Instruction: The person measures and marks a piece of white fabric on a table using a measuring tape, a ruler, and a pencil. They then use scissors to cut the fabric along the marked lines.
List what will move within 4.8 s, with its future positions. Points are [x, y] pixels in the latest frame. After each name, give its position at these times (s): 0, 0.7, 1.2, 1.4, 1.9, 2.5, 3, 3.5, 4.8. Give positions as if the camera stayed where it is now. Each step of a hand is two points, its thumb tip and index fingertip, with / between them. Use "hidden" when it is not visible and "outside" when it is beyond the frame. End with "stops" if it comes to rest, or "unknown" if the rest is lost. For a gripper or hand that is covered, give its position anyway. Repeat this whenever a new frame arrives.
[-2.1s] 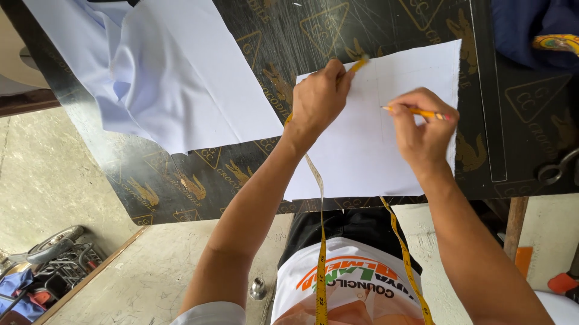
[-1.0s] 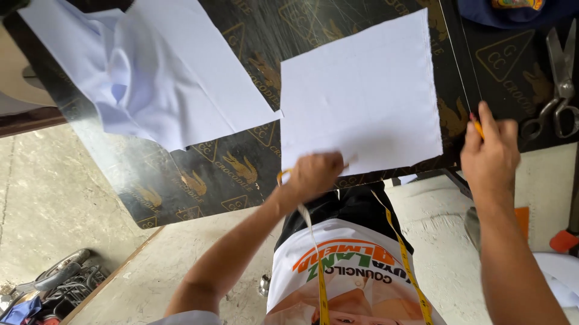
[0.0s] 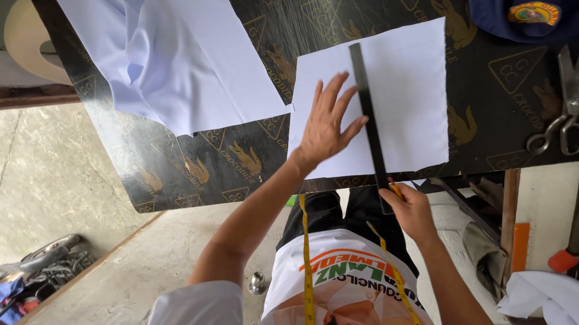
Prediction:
square piece of white fabric: [380, 104] [380, 104] [380, 104] [380, 104] [380, 104] [380, 104] [373, 99] [375, 119] [343, 113]
long black ruler: [371, 128] [366, 111] [364, 103] [364, 100] [365, 96] [359, 90] [356, 97] [446, 71] [490, 55]
yellow pencil: [395, 189] [390, 190] [391, 193] [416, 179] [395, 110] [380, 68] [396, 169] [469, 166] [432, 195]
yellow measuring tape: [306, 244] [306, 244] [306, 244] [306, 244] [306, 244] [306, 244] [306, 244] [306, 244] [409, 183]
left hand: [368, 116]/[357, 86] [367, 104]/[361, 69] [367, 100]/[362, 66] [371, 107]/[363, 66] [372, 108]/[364, 64] [370, 107]/[362, 63] [354, 110]/[344, 77] [349, 145]/[358, 113] [411, 140]/[409, 142]
right hand: [384, 195]/[386, 198] [377, 190]/[383, 204] [380, 187]/[379, 199] [413, 178]/[403, 181] [390, 108]/[388, 107] [373, 66]/[374, 78] [377, 171]/[390, 184] [450, 163]/[451, 177] [410, 190]/[404, 190]

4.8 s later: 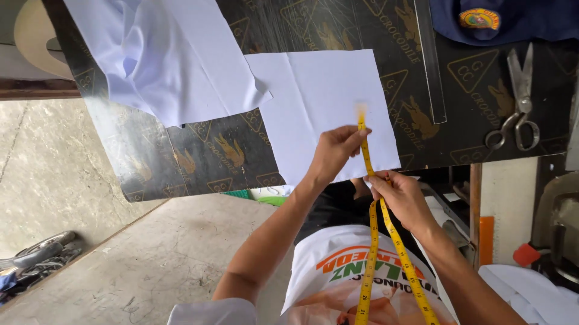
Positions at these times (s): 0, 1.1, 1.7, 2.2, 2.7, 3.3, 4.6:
yellow pencil: [389, 183] [388, 138] [388, 134] [389, 134] [389, 132] [386, 55] [386, 85]
yellow measuring tape: [371, 173] [375, 162] stops
left hand: [367, 130]/[369, 134] [367, 105]/[363, 81] [367, 105]/[362, 79] [367, 105]/[361, 80] [368, 107]/[362, 81] [366, 106]/[359, 78] [366, 105]/[357, 82]
right hand: [369, 178]/[366, 179] [371, 133]/[368, 142] [372, 131]/[370, 143] [372, 131]/[370, 139] [372, 131]/[371, 142] [373, 56]/[368, 54] [373, 82]/[370, 81]

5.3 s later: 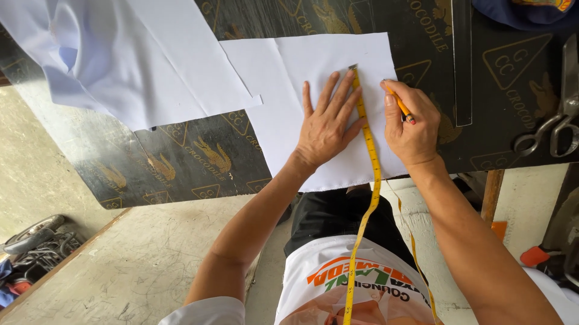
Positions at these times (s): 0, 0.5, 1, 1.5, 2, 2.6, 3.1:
yellow pencil: [401, 105] [351, 152] [337, 161] [339, 160] [339, 160] [349, 138] [317, 78]
yellow measuring tape: [376, 172] [307, 201] [308, 198] [310, 193] [310, 191] [303, 190] [295, 184]
left hand: [366, 114]/[359, 88] [312, 135]/[302, 110] [320, 131]/[308, 103] [326, 139]/[309, 101] [327, 139]/[310, 101] [325, 138]/[306, 102] [324, 138]/[304, 99]
right hand: [390, 94]/[386, 83] [346, 144]/[334, 135] [337, 156]/[319, 151] [339, 155]/[321, 149] [335, 154]/[321, 150] [328, 126]/[321, 120] [306, 77]/[301, 82]

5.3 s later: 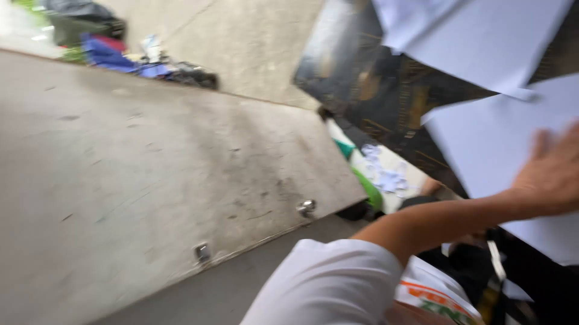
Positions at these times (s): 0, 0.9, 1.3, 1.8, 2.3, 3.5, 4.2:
square piece of white fabric: [516, 158] outside stops
long black ruler: hidden [504, 149] [513, 145] [516, 143] [517, 140] [522, 137] [535, 145]
yellow pencil: hidden [454, 237] [458, 236] [458, 235] [461, 231] [538, 153] [465, 242]
left hand: outside [522, 142]/[558, 102] [529, 141]/[564, 99] [529, 142]/[568, 96] [522, 148]/[566, 94] [525, 149]/[569, 92] [534, 155]/outside
right hand: [556, 270]/outside [437, 223]/[442, 219] [441, 222]/[450, 215] [441, 223]/[449, 215] [445, 219]/[450, 213] [537, 155]/[539, 147] [454, 229]/[449, 224]

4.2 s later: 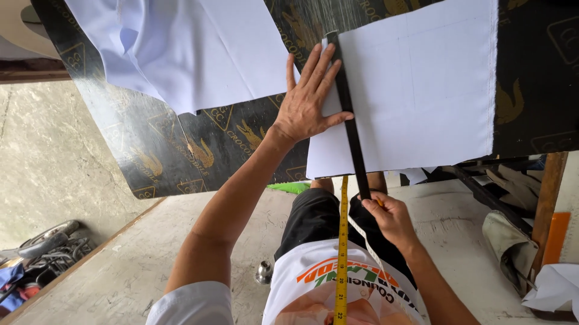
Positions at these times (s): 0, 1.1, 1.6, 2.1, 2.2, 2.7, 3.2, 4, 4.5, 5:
long black ruler: [348, 116] [368, 108] [367, 107] [368, 107] [369, 107] [370, 109] [369, 109] [488, 62] stops
yellow pencil: [380, 204] [397, 191] [395, 191] [412, 191] [418, 185] [399, 107] [398, 172] [457, 179] [414, 162] [397, 118]
yellow measuring tape: [343, 244] [343, 244] [343, 244] [343, 244] [343, 244] [343, 244] [343, 244] [476, 226] [391, 188] [345, 149]
left hand: [356, 116]/[341, 60] [379, 107]/[365, 52] [379, 105]/[366, 53] [378, 106]/[364, 52] [378, 106]/[364, 52] [378, 106]/[364, 51] [374, 100]/[362, 50] [369, 193]/[394, 192] [374, 179]/[387, 150] [367, 56]/[367, 57]
right hand: [366, 202]/[360, 200] [383, 194]/[378, 195] [381, 194]/[383, 203] [399, 192]/[395, 184] [416, 192]/[407, 184] [399, 118]/[401, 104] [384, 166]/[389, 166] [440, 184]/[427, 193] [383, 165]/[372, 167] [383, 110]/[379, 106]

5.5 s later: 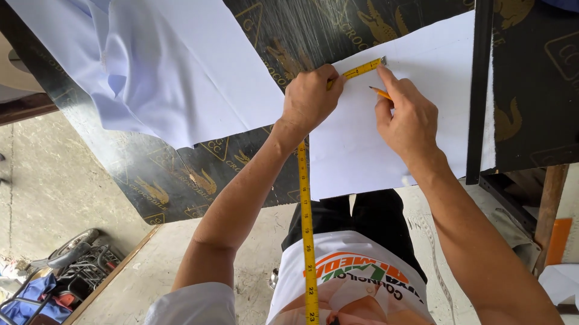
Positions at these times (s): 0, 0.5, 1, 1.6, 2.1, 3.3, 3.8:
long black ruler: [479, 88] [479, 88] [479, 88] [476, 102] [360, 128] [363, 126] [366, 126]
yellow pencil: [384, 94] [380, 94] [463, 140] [494, 199] [402, 204] [404, 188] [367, 78]
yellow measuring tape: [303, 172] [301, 175] [292, 179] [278, 260] [349, 286] stops
left hand: [341, 79]/[336, 84] [338, 77]/[329, 85] [337, 77]/[328, 86] [310, 204]/[302, 196] [364, 137]/[347, 100] [367, 137]/[355, 96] [371, 140]/[357, 94]
right hand: [386, 94]/[382, 70] [387, 94]/[380, 68] [451, 137]/[459, 120] [469, 197]/[475, 189] [385, 209]/[384, 203] [408, 202]/[406, 186] [374, 90]/[370, 83]

